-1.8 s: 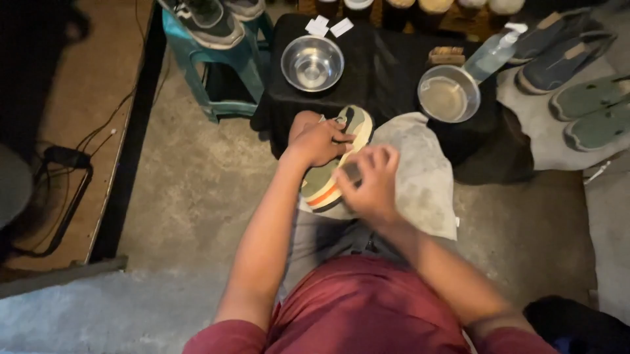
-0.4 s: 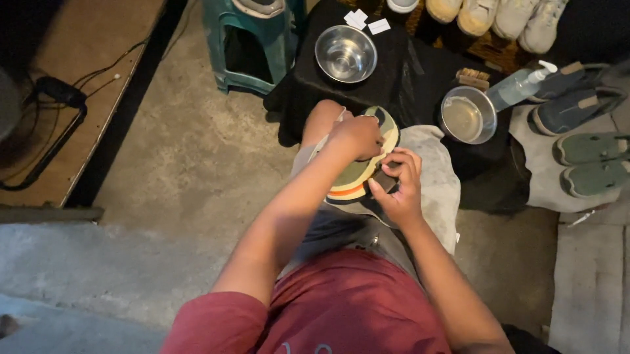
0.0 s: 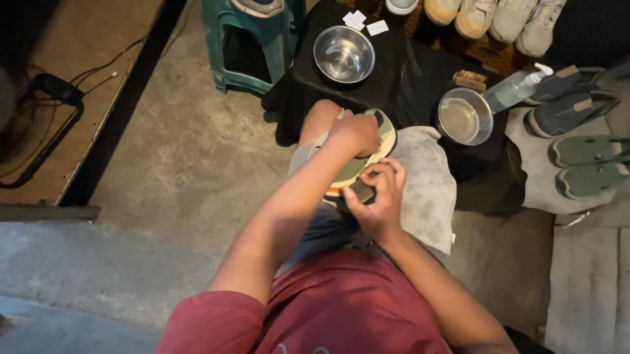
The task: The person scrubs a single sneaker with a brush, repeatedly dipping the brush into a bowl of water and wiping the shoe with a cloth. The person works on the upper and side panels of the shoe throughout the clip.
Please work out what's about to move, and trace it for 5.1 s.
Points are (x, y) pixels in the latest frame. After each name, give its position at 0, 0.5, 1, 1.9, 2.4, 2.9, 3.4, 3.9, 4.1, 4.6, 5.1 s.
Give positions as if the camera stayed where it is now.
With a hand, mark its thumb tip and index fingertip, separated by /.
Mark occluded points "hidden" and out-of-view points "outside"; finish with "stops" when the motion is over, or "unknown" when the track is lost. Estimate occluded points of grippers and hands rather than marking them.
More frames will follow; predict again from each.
dark scrubbing brush: (362, 191) (390, 164) (342, 204) (386, 157) (384, 155) (368, 173) (354, 201) (388, 157) (357, 192) (352, 201) (386, 152)
left hand: (382, 142)/(369, 136) (379, 147)/(376, 145) (379, 144)/(378, 143) (378, 141)/(379, 139) (372, 142)/(382, 141) (365, 141)/(375, 138) (374, 145)/(380, 144) (365, 143)/(377, 141) (366, 145)/(377, 143) (372, 146)/(380, 147) (366, 142)/(377, 143)
right hand: (344, 189)/(366, 183) (374, 158)/(392, 160) (319, 207)/(343, 193) (373, 154)/(387, 147) (367, 152)/(387, 147) (352, 169)/(364, 164) (328, 217)/(345, 193) (372, 153)/(387, 147) (335, 198)/(352, 181) (332, 219)/(344, 194) (370, 152)/(389, 142)

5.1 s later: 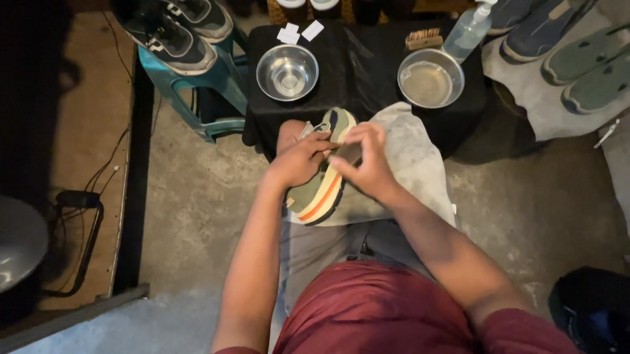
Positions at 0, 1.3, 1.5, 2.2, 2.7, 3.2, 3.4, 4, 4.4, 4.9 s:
dark scrubbing brush: (348, 154) (336, 185) (330, 212) (335, 212) (341, 207) (353, 158) (333, 217) (353, 163) (344, 177) (350, 156)
left hand: (327, 153)/(339, 148) (325, 153)/(340, 144) (327, 153)/(341, 145) (331, 151)/(334, 126) (332, 151)/(336, 135) (326, 148)/(335, 131) (326, 150)/(337, 133) (325, 149)/(338, 133) (320, 151)/(336, 139) (316, 150)/(335, 142)
right hand: (333, 161)/(349, 143) (317, 194)/(330, 175) (316, 225)/(324, 199) (320, 237)/(326, 208) (324, 228)/(326, 199) (339, 165)/(353, 149) (315, 234)/(322, 206) (332, 176)/(345, 160) (328, 186)/(339, 174) (336, 161)/(348, 145)

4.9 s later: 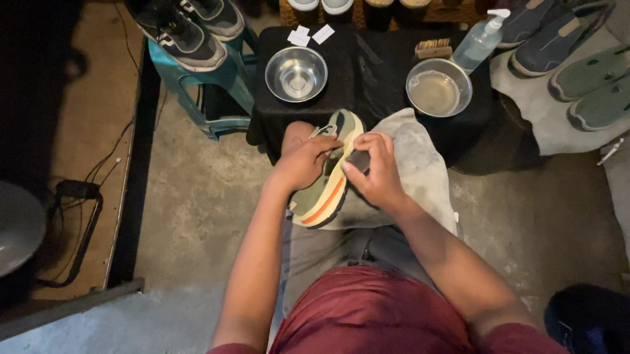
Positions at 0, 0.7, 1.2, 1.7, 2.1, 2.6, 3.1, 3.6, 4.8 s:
dark scrubbing brush: (358, 161) (335, 210) (361, 168) (356, 177) (350, 186) (324, 228) (342, 206) (356, 163) (348, 175)
right hand: (343, 165)/(357, 150) (320, 219)/(326, 198) (347, 172)/(359, 159) (343, 177)/(357, 167) (335, 186)/(349, 175) (306, 249)/(314, 226) (318, 207)/(326, 183) (342, 168)/(354, 152) (331, 192)/(342, 169)

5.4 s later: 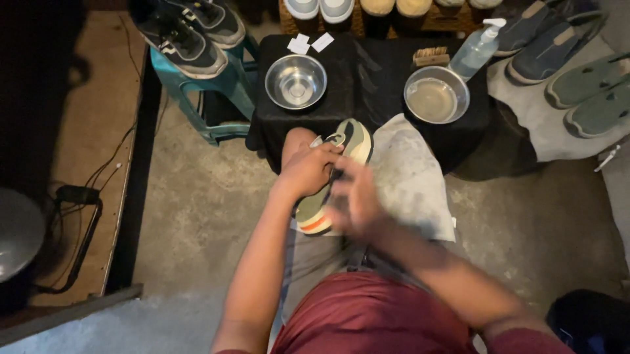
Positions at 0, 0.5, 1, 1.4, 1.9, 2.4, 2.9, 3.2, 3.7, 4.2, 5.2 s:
dark scrubbing brush: (340, 204) (330, 227) (352, 186) (345, 202) (359, 173) (348, 188) (329, 246) (345, 190) (323, 235) (349, 190) (361, 166)
right hand: (326, 211)/(336, 187) (320, 241)/(323, 205) (360, 167)/(350, 168) (329, 224)/(335, 194) (335, 184)/(349, 170) (331, 201)/(346, 183) (313, 253)/(321, 229) (329, 201)/(343, 185) (310, 244)/(320, 218) (328, 206)/(342, 190) (346, 177)/(362, 160)

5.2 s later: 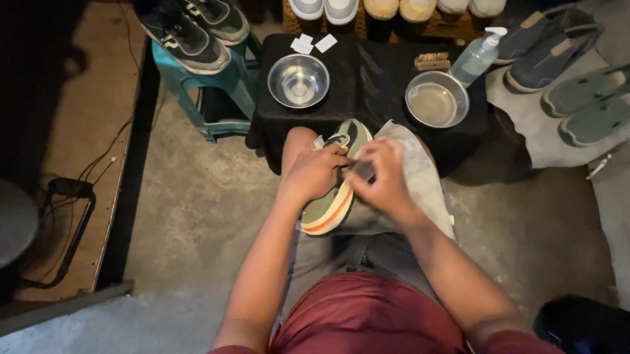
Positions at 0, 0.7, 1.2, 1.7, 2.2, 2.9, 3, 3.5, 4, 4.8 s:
dark scrubbing brush: (362, 170) (373, 162) (373, 156) (367, 176) (348, 216) (368, 172) (352, 220) (342, 214) (362, 180) (358, 189)
right hand: (347, 181)/(363, 165) (352, 174)/(369, 157) (355, 164)/(376, 151) (350, 182)/(368, 166) (333, 229)/(343, 202) (351, 180)/(370, 165) (333, 225)/(345, 199) (326, 223)/(338, 199) (338, 193)/(353, 177) (339, 206)/(351, 185)

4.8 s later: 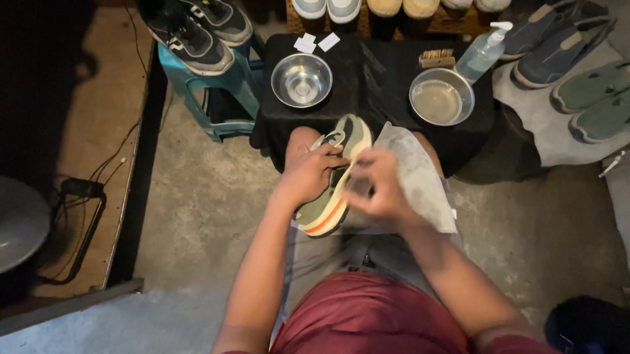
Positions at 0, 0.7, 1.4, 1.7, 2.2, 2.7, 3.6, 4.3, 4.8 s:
dark scrubbing brush: (359, 186) (365, 198) (363, 200) (371, 173) (344, 218) (335, 229) (351, 205) (400, 164) (406, 164)
left hand: (330, 166)/(351, 166) (336, 171)/(356, 169) (338, 171)/(359, 171) (335, 169)/(355, 167) (333, 164)/(353, 163) (334, 167)/(354, 166) (333, 167)/(352, 164) (340, 186)/(339, 152) (339, 182)/(337, 150)
right hand: (340, 204)/(352, 183) (346, 213)/(356, 187) (345, 207)/(359, 185) (347, 189)/(365, 168) (324, 222)/(337, 199) (323, 237)/(329, 223) (334, 221)/(339, 199) (430, 154)/(407, 148) (441, 154)/(405, 150)

